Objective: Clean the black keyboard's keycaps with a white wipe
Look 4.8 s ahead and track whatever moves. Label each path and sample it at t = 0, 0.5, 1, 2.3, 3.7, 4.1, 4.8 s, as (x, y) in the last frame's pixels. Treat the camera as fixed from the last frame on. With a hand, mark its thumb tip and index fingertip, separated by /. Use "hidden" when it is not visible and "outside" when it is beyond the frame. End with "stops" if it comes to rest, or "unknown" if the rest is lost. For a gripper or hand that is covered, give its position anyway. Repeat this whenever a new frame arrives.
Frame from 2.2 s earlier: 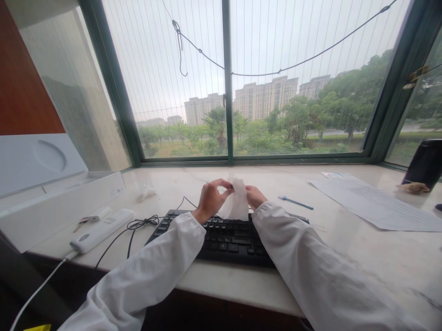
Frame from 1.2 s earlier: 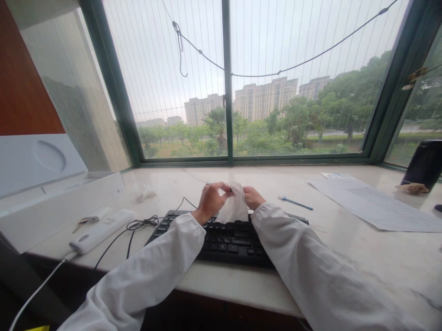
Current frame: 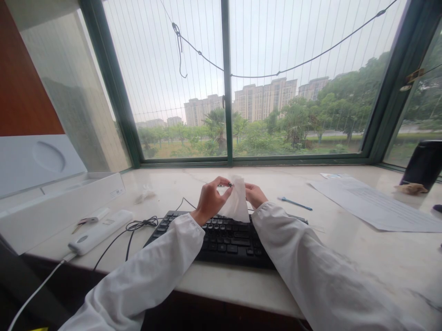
black keycap: (231, 186) (227, 190) (230, 190) (233, 191) (188, 231) stops
left hand: (233, 188)/(231, 184) (234, 193)/(231, 190) (234, 193)/(230, 188) (235, 194)/(231, 191) (186, 234)/(189, 228) stops
right hand: (233, 187)/(232, 187) (227, 193)/(225, 190) (228, 191)/(227, 194) (232, 194)/(233, 197) (244, 190)/(241, 194) (244, 191)/(241, 195) (244, 193)/(242, 197)

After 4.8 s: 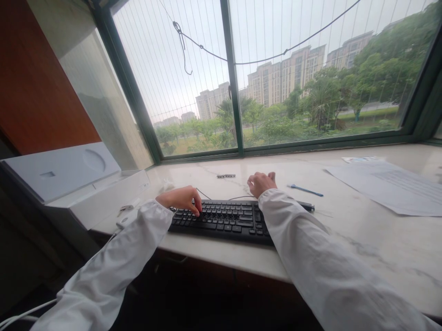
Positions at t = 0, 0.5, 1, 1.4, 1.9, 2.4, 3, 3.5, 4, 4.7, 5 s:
left hand: (200, 216)/(201, 211) (198, 215)/(201, 214) (198, 216)/(202, 213) (198, 216)/(201, 212) (197, 217)/(201, 203) (197, 217)/(202, 206) (199, 218)/(203, 213) (200, 217)/(204, 212) (200, 216)/(202, 210) (198, 215)/(197, 201) (197, 214)/(195, 202)

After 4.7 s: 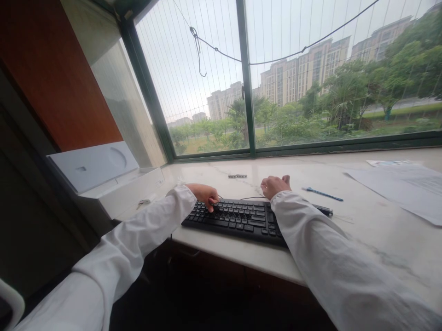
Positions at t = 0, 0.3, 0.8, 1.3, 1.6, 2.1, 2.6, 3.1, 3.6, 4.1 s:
left hand: (211, 212)/(209, 199) (209, 211)/(207, 200) (208, 209)/(207, 200) (209, 208)/(209, 199) (208, 205)/(206, 201) (210, 210)/(206, 200) (209, 211)/(206, 195) (215, 207)/(210, 192) (222, 176)/(221, 174) (230, 178)/(231, 177)

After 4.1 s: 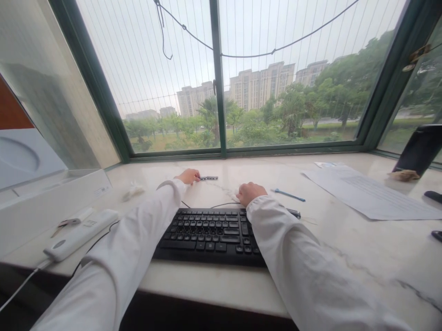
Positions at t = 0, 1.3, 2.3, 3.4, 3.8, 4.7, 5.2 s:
white wipe: (233, 195) (224, 196) (230, 196) (229, 194) (227, 199) (230, 195) (229, 193)
black keycap: (200, 178) (206, 186) (209, 184) (210, 184) (210, 185) (212, 189) (208, 185)
left hand: (199, 181)/(200, 179) (220, 188)/(218, 183) (221, 189)/(221, 183) (220, 187)/(220, 178) (219, 188)/(220, 178) (218, 190)/(220, 180) (215, 187)/(216, 178)
right hand: (238, 195)/(241, 196) (217, 188)/(216, 182) (218, 184)/(219, 183) (220, 179)/(221, 177) (218, 184)/(220, 178) (218, 188)/(221, 183) (227, 185)/(224, 184)

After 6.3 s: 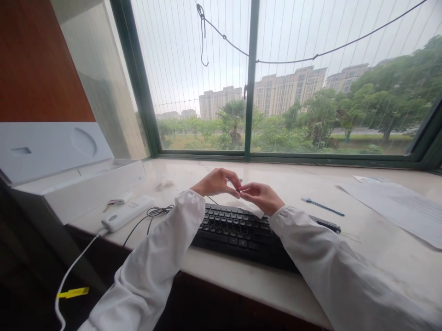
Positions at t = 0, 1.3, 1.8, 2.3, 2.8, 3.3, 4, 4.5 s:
black keycap: (239, 191) (211, 219) stops
left hand: (242, 197)/(241, 190) (206, 219)/(210, 214) (206, 224)/(213, 218) (207, 224)/(211, 217) stops
right hand: (238, 196)/(238, 191) (215, 223)/(214, 221) stops

